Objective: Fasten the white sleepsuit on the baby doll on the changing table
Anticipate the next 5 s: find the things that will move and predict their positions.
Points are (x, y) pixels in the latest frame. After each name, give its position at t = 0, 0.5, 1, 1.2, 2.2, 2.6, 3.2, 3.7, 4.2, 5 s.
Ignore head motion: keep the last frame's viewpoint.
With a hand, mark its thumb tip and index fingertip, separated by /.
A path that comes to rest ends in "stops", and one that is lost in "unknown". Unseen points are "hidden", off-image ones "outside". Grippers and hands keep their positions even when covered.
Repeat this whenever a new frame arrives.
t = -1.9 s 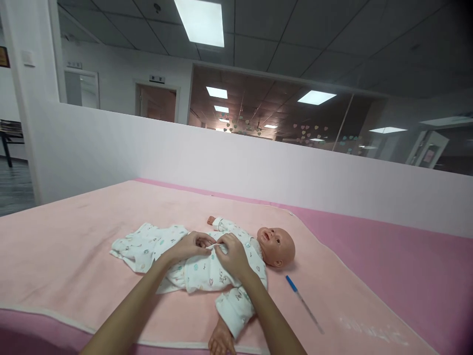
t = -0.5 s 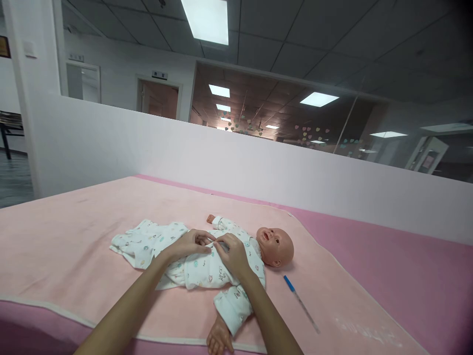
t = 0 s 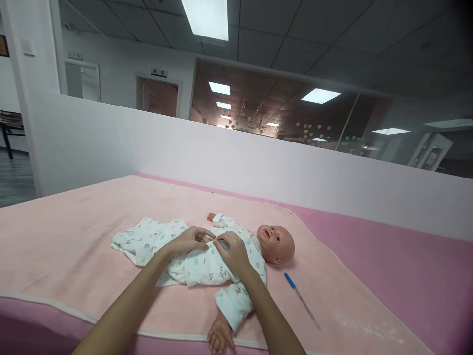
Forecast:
blue-tipped thermometer: (302, 299) (302, 299) (302, 299) (302, 299) (302, 299) (305, 300) (272, 256) (245, 219) (306, 273) (295, 289)
white patterned sleepsuit: (198, 263) (198, 264) (197, 264) (199, 264) (201, 265) (191, 256) (191, 256) (191, 256) (195, 256) (197, 252)
left hand: (209, 249)/(218, 239) (208, 248)/(217, 240) (208, 245)/(214, 242) (208, 245)/(212, 245) (213, 242)/(210, 245) (223, 225)/(221, 221) (227, 221)/(229, 227) (222, 217)/(226, 218) (239, 237)/(240, 237) (247, 241)/(250, 243)
right hand: (217, 241)/(216, 243) (216, 241)/(215, 244) (212, 248)/(213, 243) (211, 250)/(212, 244) (301, 294)/(299, 293) (313, 303)/(306, 307) (220, 220)/(218, 232) (260, 196)/(245, 211) (312, 262)/(302, 269) (265, 257)/(256, 247)

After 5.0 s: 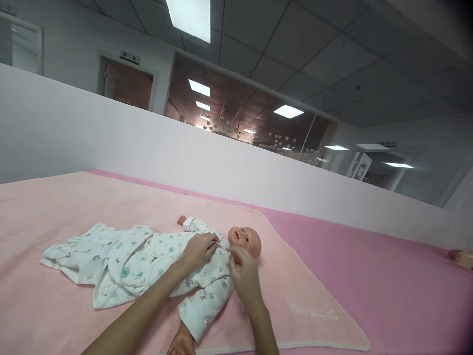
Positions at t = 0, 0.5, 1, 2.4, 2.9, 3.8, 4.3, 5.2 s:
blue-tipped thermometer: (258, 286) (252, 296) stops
white patterned sleepsuit: (159, 260) (161, 261) (164, 262) (172, 270) (171, 271) (152, 264) (152, 264) (165, 271)
left hand: (217, 243)/(221, 244) (214, 244)/(220, 243) (216, 243)/(222, 240) (204, 250)/(205, 248) (204, 252)/(204, 249) (203, 245)/(202, 246) (204, 241)/(200, 246) (183, 256)/(185, 247)
right hand: (233, 258)/(225, 248) (221, 248)/(216, 234) (220, 247)/(215, 235) (223, 243)/(218, 244) (222, 244)/(217, 245) stops

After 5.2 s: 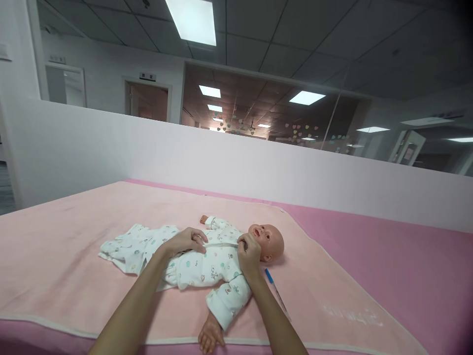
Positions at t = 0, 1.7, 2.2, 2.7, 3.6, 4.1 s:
white patterned sleepsuit: (190, 264) (190, 262) (189, 261) (189, 260) (185, 259) (182, 258)
right hand: (244, 243)/(239, 246) (244, 244)/(239, 247) (244, 243)/(238, 246) (245, 242)/(238, 242) (283, 295)/(280, 290) unknown

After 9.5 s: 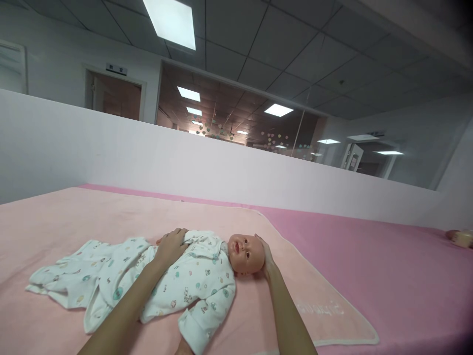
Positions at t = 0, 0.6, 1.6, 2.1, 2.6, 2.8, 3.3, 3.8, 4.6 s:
left hand: (185, 242)/(189, 235) (185, 242)/(189, 235) (185, 242)/(189, 235) (184, 242)/(189, 236) (185, 242)/(189, 235) (186, 242)/(190, 233) (190, 238)/(190, 231) (206, 239)/(208, 240) (208, 234)/(210, 236)
right hand: (253, 235)/(239, 242) (254, 235)/(238, 241) (255, 233)/(237, 241) (254, 234)/(239, 241) (253, 235)/(239, 240) (254, 234)/(238, 241) (256, 233)/(241, 237) (267, 232)/(260, 235) (213, 242)/(211, 244)

